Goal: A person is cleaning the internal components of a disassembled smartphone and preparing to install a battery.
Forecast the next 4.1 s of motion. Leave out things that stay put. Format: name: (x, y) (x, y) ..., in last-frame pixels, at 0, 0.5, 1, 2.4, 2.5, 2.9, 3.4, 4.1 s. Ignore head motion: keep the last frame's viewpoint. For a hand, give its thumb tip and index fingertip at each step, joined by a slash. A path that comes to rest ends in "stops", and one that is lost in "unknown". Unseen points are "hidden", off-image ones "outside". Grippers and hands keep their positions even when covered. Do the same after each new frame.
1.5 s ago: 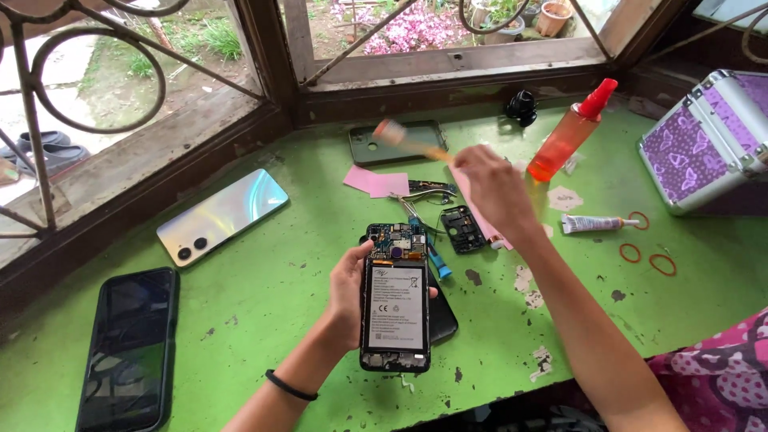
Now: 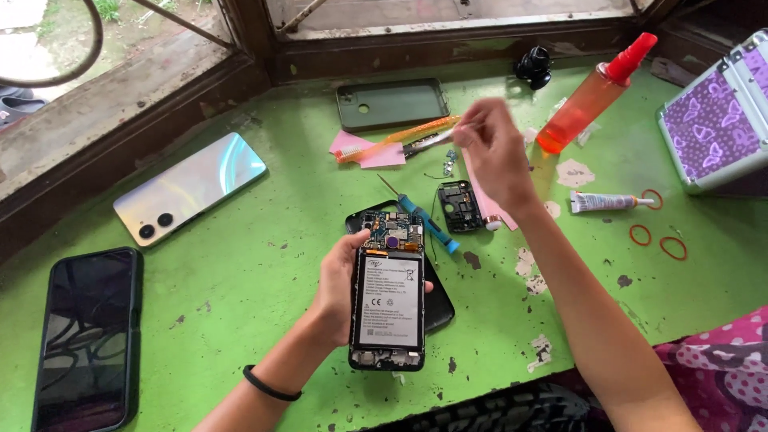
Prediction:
disassembled smartphone with exposed battery: (389, 292) (393, 297) (394, 296) (400, 301) (403, 305) (407, 304) (402, 298) (399, 296)
blue plastic pry tool: hidden (531, 146) (531, 146) (500, 96) (467, 114) (418, 174) (404, 191) (400, 191)
metal tweezers: (432, 139) (439, 168) (413, 143) (415, 179) stops
left hand: (366, 233)/(415, 250) (371, 236)/(416, 247) (371, 237)/(412, 248) (376, 238)/(427, 260) (382, 244)/(436, 263) (393, 247)/(419, 241) (386, 242)/(413, 238) (384, 239)/(417, 239)
right hand: (455, 130)/(465, 119) (457, 136)/(441, 129) (443, 177)/(402, 152) (490, 113)/(486, 103) (454, 138)/(457, 119) (407, 185)/(410, 168) (401, 199)/(402, 188) (398, 197)/(399, 187)

